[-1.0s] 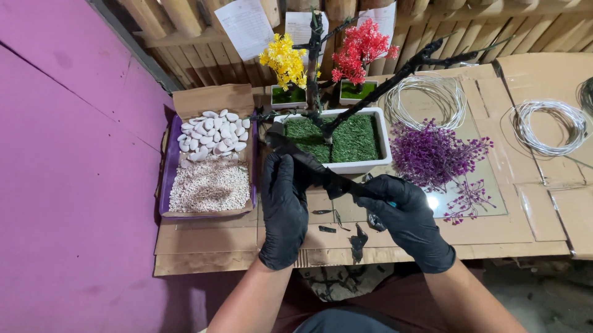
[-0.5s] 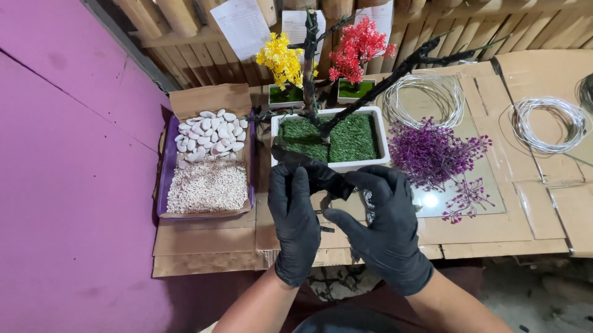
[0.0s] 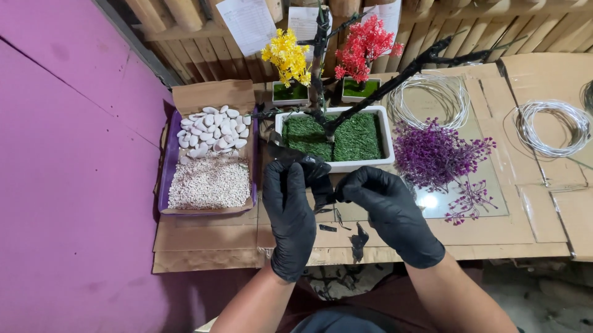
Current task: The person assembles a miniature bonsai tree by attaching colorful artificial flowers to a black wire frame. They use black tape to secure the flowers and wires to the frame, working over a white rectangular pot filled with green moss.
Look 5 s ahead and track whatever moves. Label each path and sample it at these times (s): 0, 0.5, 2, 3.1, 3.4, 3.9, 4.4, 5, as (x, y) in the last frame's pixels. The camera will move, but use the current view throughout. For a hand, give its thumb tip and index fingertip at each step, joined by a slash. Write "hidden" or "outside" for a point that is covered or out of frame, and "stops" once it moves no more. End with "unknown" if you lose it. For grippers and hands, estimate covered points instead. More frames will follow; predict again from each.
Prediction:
black plastic tape strip: (313, 170) (313, 166) (353, 169) (375, 176) (364, 187) (368, 187) (370, 197) (329, 228)
left hand: (308, 163)/(293, 153) (302, 171)/(294, 154) (325, 168)/(334, 156) (361, 180)/(368, 174) (352, 187)/(352, 187) (365, 187)/(364, 185) (372, 197)/(372, 201) (350, 190)/(354, 195)
right hand: (337, 188)/(343, 188) (328, 183)/(330, 186) (388, 173)/(377, 159) (412, 195)/(387, 124) (367, 190)/(370, 182) (370, 194)/(375, 189) (374, 214)/(366, 220) (410, 182)/(418, 196)

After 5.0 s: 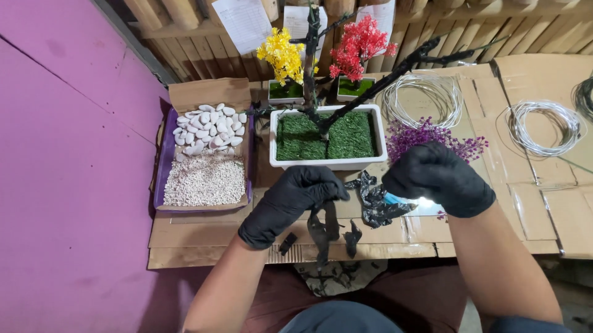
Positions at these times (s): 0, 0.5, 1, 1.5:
black plastic tape strip: (323, 220) (294, 178) (310, 178) (320, 157)
left hand: (344, 184)/(348, 189) (297, 148)/(300, 139) (310, 148)/(314, 140) (305, 156)/(304, 132)
right hand: (403, 176)/(410, 190) (343, 187)/(343, 173) (345, 188)/(346, 151) (374, 149)/(370, 139)

